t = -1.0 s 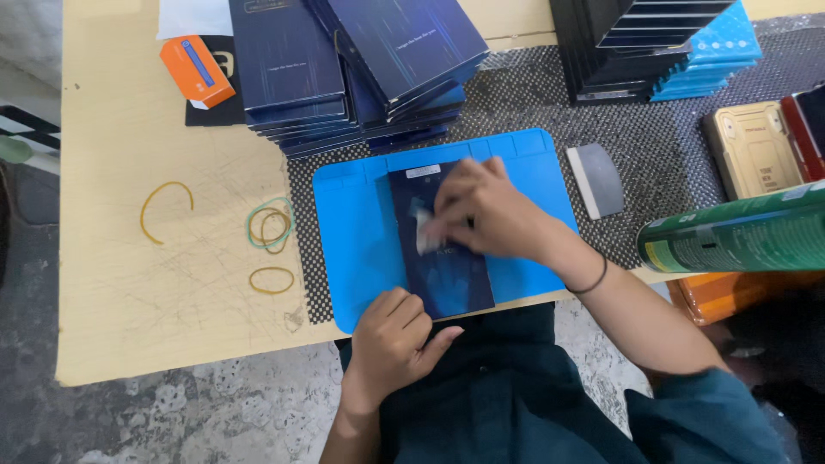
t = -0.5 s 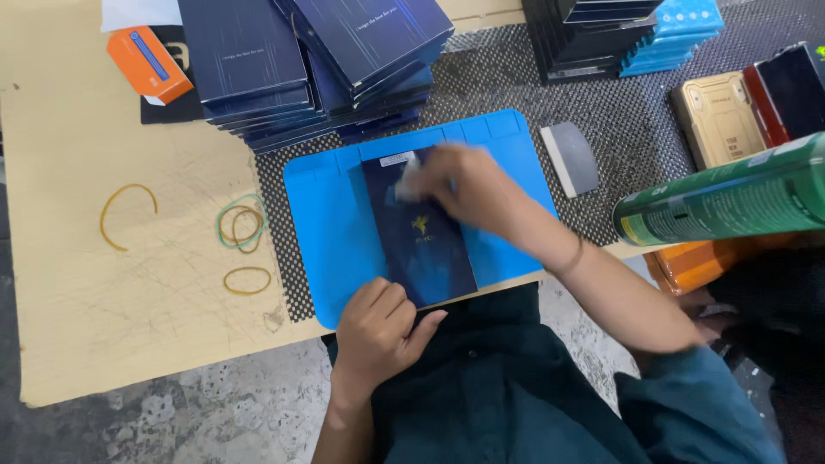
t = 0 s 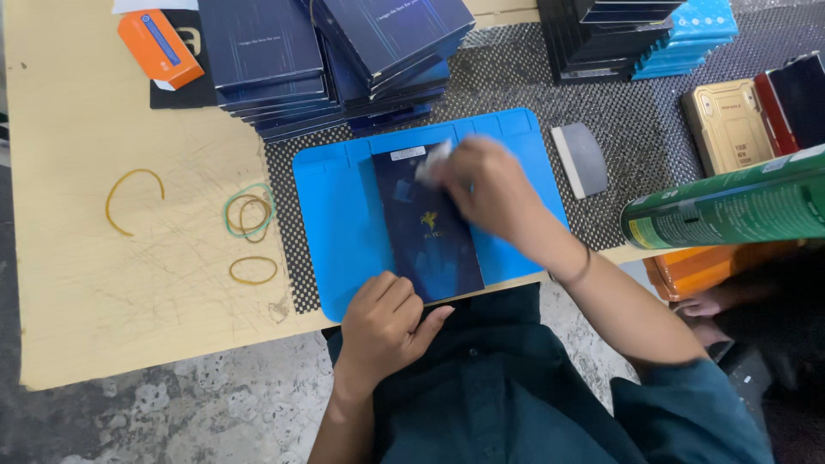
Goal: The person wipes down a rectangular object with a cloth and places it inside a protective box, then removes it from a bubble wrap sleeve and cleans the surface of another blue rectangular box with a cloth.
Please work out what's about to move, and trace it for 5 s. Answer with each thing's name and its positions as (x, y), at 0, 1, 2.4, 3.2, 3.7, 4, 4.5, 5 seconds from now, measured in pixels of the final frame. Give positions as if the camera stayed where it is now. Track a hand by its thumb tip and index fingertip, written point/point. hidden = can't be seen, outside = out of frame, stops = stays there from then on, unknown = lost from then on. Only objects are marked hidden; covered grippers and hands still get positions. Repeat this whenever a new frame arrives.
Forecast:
small white cloth: (433, 162) (433, 280) (390, 193) (431, 162) (440, 186) (415, 251) (438, 257) (463, 262)
left hand: (453, 307)/(409, 325) (456, 308)/(409, 312) (470, 306)/(377, 242) (475, 300)/(402, 228) (474, 302)/(402, 228) (471, 299)/(381, 230) (465, 294)/(373, 231) (473, 312)/(404, 233)
right hand: (437, 177)/(432, 189) (449, 284)/(439, 295) (400, 194)/(397, 202) (439, 170)/(433, 175) (449, 190)/(444, 204) (443, 258)/(415, 258) (416, 273)/(402, 273) (474, 265)/(461, 271)

